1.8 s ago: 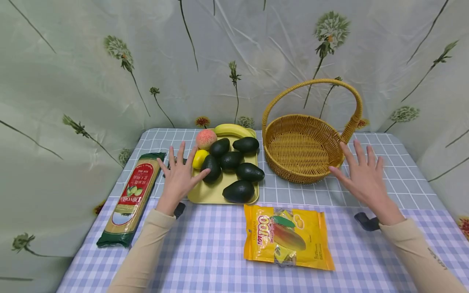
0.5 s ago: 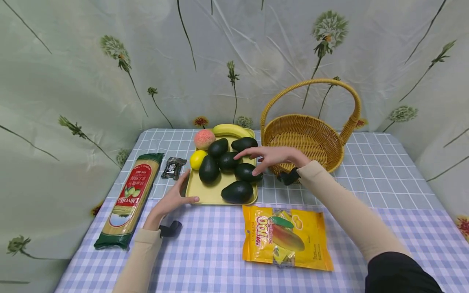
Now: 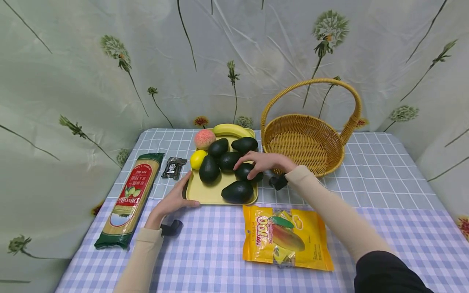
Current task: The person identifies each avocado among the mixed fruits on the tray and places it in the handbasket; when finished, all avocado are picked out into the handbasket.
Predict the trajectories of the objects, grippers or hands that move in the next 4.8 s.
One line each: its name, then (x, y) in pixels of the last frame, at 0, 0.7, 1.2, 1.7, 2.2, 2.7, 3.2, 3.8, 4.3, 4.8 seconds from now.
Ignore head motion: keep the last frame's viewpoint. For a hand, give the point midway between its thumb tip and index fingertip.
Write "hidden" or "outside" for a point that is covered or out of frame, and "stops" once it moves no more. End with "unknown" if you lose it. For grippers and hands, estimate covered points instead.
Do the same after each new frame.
dark green avocado: (248, 173) (258, 158) (293, 134) (283, 135) (276, 142) stops
dark green avocado: (237, 192) (237, 192) (237, 192) (237, 192) (237, 192) (237, 192) (237, 192) (237, 192) (238, 192) (265, 163)
right hand: (240, 175) (254, 154) (291, 126) (281, 128) (276, 134) (284, 130) (270, 146) (236, 186) (232, 195) (262, 161)

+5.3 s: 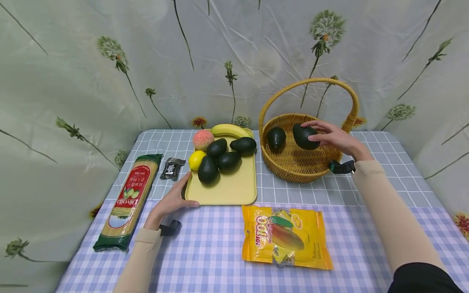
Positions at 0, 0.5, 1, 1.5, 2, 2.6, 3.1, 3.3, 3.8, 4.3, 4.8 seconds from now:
dark green avocado: (306, 136) (302, 129) (295, 133) stops
dark green avocado: (229, 161) (229, 161) (229, 161) (229, 161) (229, 161) (229, 161) (229, 161) (230, 162) (230, 162) (250, 154) (304, 140)
right hand: (304, 131) (299, 123) (292, 126) (297, 127) (290, 128) (244, 154) (230, 154) (227, 156) (225, 159) (248, 151) (304, 135)

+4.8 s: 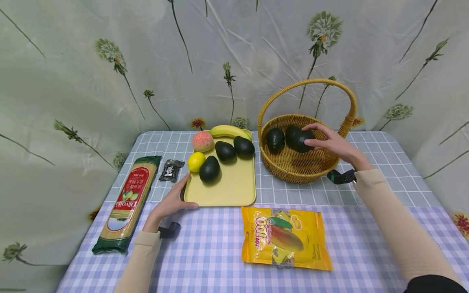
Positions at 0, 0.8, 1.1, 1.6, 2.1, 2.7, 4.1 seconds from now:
dark green avocado: (303, 141) (312, 149) stops
dark green avocado: (210, 169) (210, 169) (210, 169) (210, 169) (210, 169) (210, 170) (273, 152)
right hand: (303, 135) (310, 140) (309, 143) (298, 138) (249, 161) (208, 165) (270, 149)

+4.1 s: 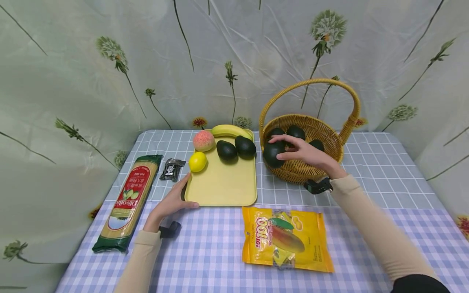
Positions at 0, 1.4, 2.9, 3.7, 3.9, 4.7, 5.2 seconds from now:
dark green avocado: (275, 152) (283, 159) stops
dark green avocado: (226, 151) (226, 151) (227, 150) (235, 149) (249, 149) (312, 148) (302, 148)
right hand: (272, 150) (288, 149) (219, 150) (228, 149) (246, 148) (311, 143) (297, 145)

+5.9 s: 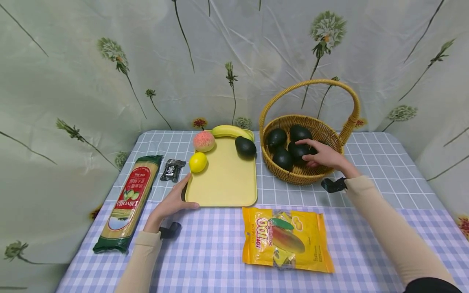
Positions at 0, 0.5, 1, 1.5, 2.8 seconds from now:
dark green avocado: (245, 147) (245, 147) (245, 147) (243, 144) (270, 147)
right hand: (298, 150) (277, 144) (235, 145) (231, 141) (267, 145)

